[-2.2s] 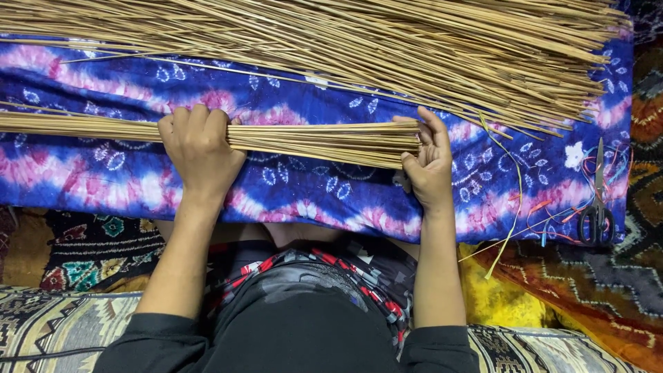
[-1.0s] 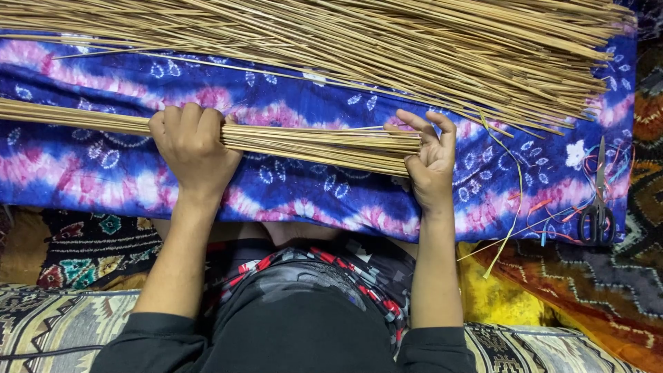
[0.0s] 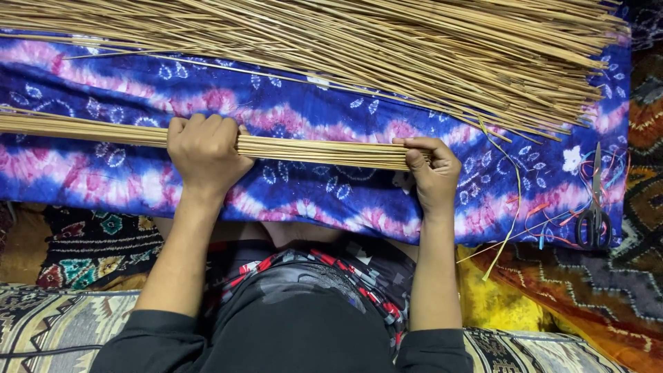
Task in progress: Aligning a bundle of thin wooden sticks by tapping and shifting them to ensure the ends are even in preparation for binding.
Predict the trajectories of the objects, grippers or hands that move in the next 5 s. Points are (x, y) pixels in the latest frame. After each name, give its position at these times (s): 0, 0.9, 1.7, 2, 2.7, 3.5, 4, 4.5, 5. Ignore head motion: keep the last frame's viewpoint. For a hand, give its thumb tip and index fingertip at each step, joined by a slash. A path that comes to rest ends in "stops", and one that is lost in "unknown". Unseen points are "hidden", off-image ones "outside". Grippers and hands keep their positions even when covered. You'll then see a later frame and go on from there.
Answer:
small bundle of thin wooden sticks: (233, 144) (231, 151) (231, 151) (229, 139) (226, 151) (233, 161) stops
left hand: (236, 129)/(230, 141) (250, 149)/(247, 150) (260, 152)/(257, 149) (289, 152)/(292, 128) (269, 144)/(264, 154) (251, 145)/(241, 160) (249, 146)/(238, 164) (236, 150)/(232, 163) (239, 150)/(235, 163)
right hand: (406, 151)/(406, 143) (386, 183)/(396, 170) (396, 173)/(402, 169) (403, 170)/(411, 166) (389, 164)/(398, 162) (476, 152)/(402, 131) (489, 148)/(428, 133) (496, 141)/(449, 133) (488, 158)/(443, 134)

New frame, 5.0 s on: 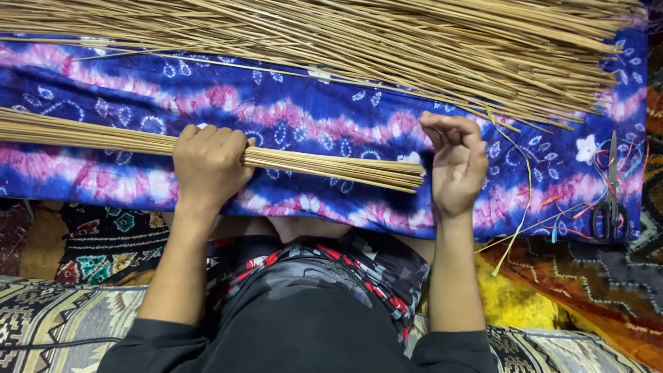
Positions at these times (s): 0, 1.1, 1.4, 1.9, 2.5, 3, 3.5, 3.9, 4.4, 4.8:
small bundle of thin wooden sticks: (233, 154) (230, 154) (234, 153) (249, 154) stops
left hand: (240, 142)/(236, 155) (262, 142)/(255, 151) (257, 136)/(248, 149) (252, 138)/(240, 150) (255, 136)/(245, 149) (257, 139)/(250, 147) (255, 134)/(248, 145) (255, 135)/(246, 150) (257, 133)/(247, 151) (252, 130)/(244, 146)
right hand: (489, 142)/(444, 120) (360, 177)/(370, 161) (364, 177)/(375, 162) (512, 151)/(441, 114) (503, 159)/(437, 127) (494, 163)/(417, 141) (486, 165)/(406, 147) (502, 162)/(441, 140) (390, 188)/(402, 150) (385, 192)/(408, 179)

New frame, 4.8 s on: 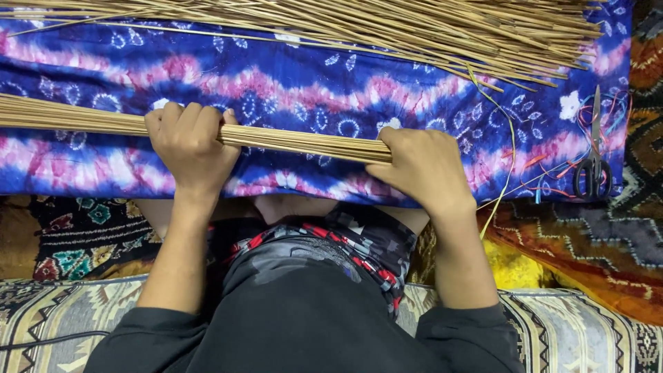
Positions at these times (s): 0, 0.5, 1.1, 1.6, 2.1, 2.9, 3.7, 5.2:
small bundle of thin wooden sticks: (228, 134) (225, 129) (224, 131) (219, 146) (217, 141) (216, 140) (223, 144) (218, 132)
left hand: (224, 109)/(218, 127) (233, 112)/(219, 125) (231, 133)/(217, 132) (216, 141)/(207, 143) (219, 137)/(215, 140) (238, 141)/(235, 140) (250, 141)/(248, 143) (289, 143)/(255, 120)
right hand: (369, 166)/(391, 152) (372, 153)/(389, 145) (386, 121)/(399, 134) (521, 93)/(449, 68) (485, 114)/(408, 85) (470, 122)/(402, 97) (356, 157)/(368, 144) (380, 126)/(392, 134)

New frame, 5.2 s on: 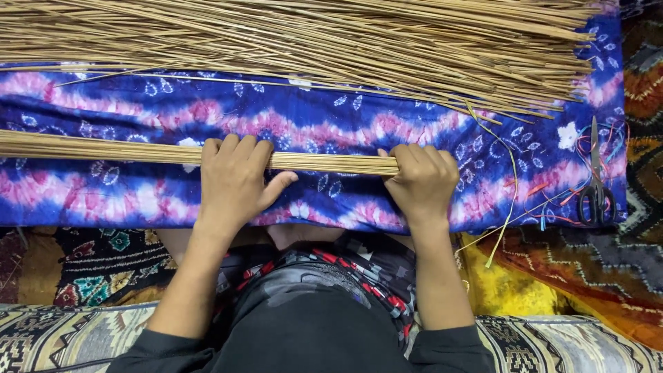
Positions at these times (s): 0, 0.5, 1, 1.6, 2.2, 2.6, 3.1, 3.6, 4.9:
small bundle of thin wooden sticks: (233, 157) (231, 159) (233, 162) (231, 164) (233, 164) (217, 167) stops
red plastic string: (566, 200) (566, 200) (566, 200) (566, 200) (566, 200) (566, 200) (566, 200) (555, 191) (378, 178)
left hand: (298, 172)/(267, 151) (288, 174)/(257, 162) (280, 176)/(250, 159) (282, 180)/(257, 153) (280, 183)/(255, 147) (315, 172)/(290, 131) (459, 185)/(462, 167) (478, 199)/(522, 166) (374, 198)/(365, 156)
right hand: (385, 155)/(396, 163) (376, 185)/(386, 157) (448, 151)/(405, 127) (391, 159)/(384, 153) (409, 171)/(401, 162) (477, 172)/(466, 164) (542, 224)/(554, 219) (546, 201)/(554, 204) (399, 171)/(395, 171)

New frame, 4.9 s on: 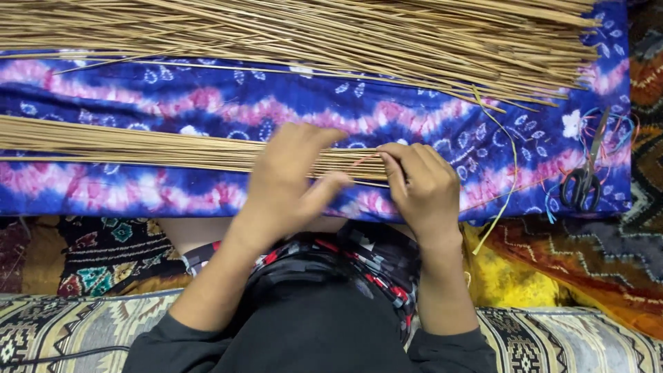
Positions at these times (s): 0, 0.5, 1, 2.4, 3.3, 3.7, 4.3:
small bundle of thin wooden sticks: (223, 153) (223, 153) (223, 153) (212, 153) (214, 143) (226, 141) (225, 138)
red plastic string: (363, 161) (290, 153) (280, 156) (251, 196) (282, 184) (311, 157) (317, 166)
left hand: (355, 179)/(346, 136) (266, 147)/(277, 158) (267, 163)/(265, 127) (250, 145)/(247, 141) (277, 165)/(279, 154) (313, 152)/(309, 129) (311, 150)/(316, 134)
right hand: (383, 153)/(380, 153) (367, 150)/(364, 155) (343, 132)/(338, 132) (332, 183)/(333, 154) (343, 178)/(340, 156) (354, 150)/(350, 142) (356, 148)/(355, 138)

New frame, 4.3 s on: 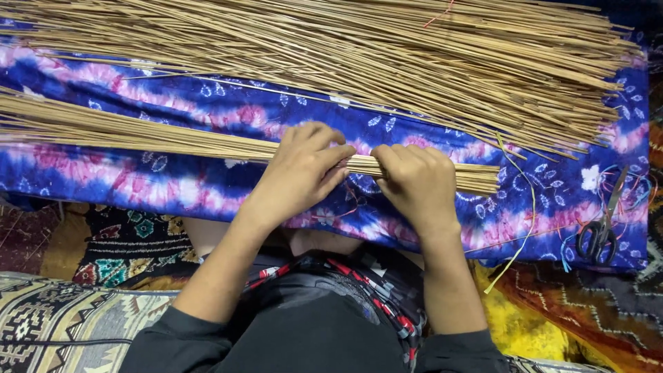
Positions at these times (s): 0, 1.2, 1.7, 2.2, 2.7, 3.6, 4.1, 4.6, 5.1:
small bundle of thin wooden sticks: (254, 150) (236, 152) stops
red plastic string: (349, 186) (338, 168) (340, 175) (338, 180) (338, 174) (357, 151) (359, 149) (368, 156) (344, 152)
left hand: (345, 171)/(351, 156) (323, 172)/(306, 164) (317, 194)/(322, 189) (337, 193)/(338, 186) (336, 193)/(337, 191) (327, 178)/(332, 179) (328, 180)/(333, 187) (327, 179)/(329, 184) (336, 157)/(341, 156)
right hand: (385, 173)/(387, 164) (358, 173)/(348, 153) (358, 176)/(347, 153) (357, 175)/(349, 156) (344, 173)/(342, 149) (366, 124)/(347, 140) (367, 124)/(347, 129) (357, 146)/(355, 118) (358, 141)/(349, 139)

